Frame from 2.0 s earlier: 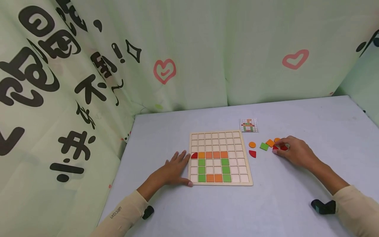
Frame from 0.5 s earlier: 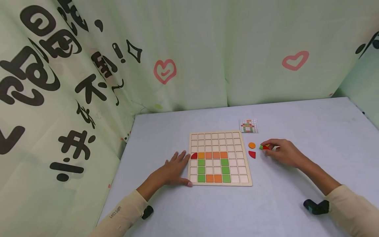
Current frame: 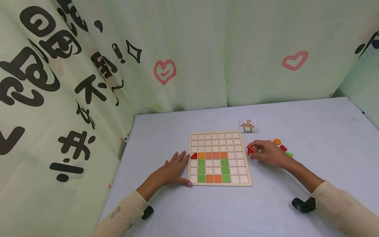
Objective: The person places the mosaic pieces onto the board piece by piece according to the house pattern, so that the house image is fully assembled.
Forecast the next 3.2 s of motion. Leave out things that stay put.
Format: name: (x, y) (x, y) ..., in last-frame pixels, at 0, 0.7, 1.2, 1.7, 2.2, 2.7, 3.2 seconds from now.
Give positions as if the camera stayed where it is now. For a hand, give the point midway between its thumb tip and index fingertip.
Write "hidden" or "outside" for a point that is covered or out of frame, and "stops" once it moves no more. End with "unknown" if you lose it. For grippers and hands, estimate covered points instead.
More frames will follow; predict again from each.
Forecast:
red quarter-circle tile: (250, 151) (232, 153) stops
right hand: (252, 151) (234, 154) (233, 154) (237, 154) (236, 155) (237, 155) (253, 147)

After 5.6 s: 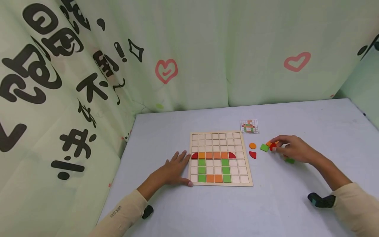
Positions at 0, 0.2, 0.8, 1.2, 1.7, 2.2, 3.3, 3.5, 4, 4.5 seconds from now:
red quarter-circle tile: (273, 146) (260, 146) (232, 146) (216, 149) (205, 147) (201, 148) stops
right hand: (274, 146) (263, 146) (236, 146) (221, 149) (210, 148) (207, 149) (221, 144) (233, 142) (257, 141) (265, 146)

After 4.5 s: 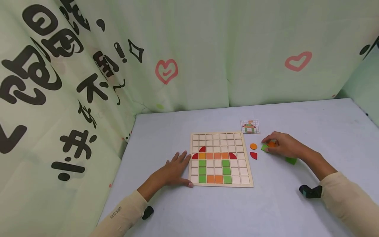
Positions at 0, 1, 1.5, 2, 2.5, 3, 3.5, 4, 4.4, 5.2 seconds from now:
green square tile: (265, 148) (262, 146) (255, 145) (242, 146) (232, 147) (219, 149) (212, 148) stops
right hand: (266, 146) (263, 147) (258, 146) (245, 146) (236, 147) (224, 148) (216, 148) (214, 148) (214, 148) (223, 146)

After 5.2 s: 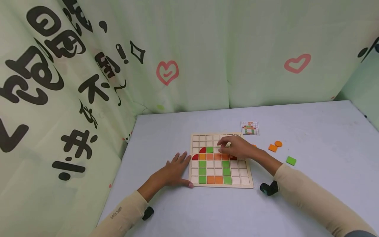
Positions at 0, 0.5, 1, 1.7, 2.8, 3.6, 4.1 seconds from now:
green square tile: (291, 161) (291, 161) (292, 161) (292, 160) (271, 155) (247, 153) (235, 151)
right hand: (223, 148) (256, 149) (284, 156) (292, 160) (272, 156) (251, 153) (240, 152)

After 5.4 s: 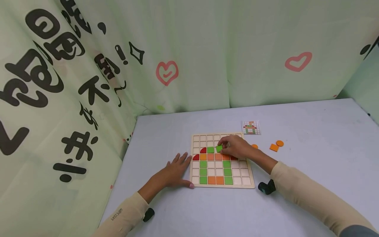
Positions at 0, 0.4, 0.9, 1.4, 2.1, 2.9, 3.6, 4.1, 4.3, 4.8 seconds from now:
right hand: (223, 148) (222, 148) (222, 149) (224, 147) (250, 147) (257, 156) (258, 156) (260, 160) (261, 161) (253, 157)

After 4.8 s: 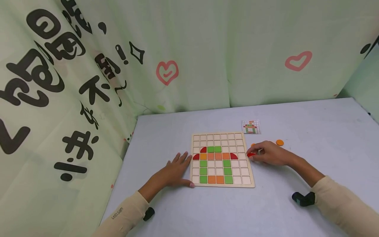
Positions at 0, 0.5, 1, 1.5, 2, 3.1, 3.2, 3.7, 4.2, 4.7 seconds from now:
red quarter-circle tile: (251, 155) (234, 150) (226, 147) stops
orange square tile: (274, 147) (274, 147) (274, 147) (274, 147) (274, 147) (274, 147) (273, 147) (274, 147) (270, 149) (258, 148)
right hand: (253, 156) (238, 150) (229, 148) (230, 148) (231, 149) (274, 144) (275, 145) (275, 147) (272, 147) (260, 147)

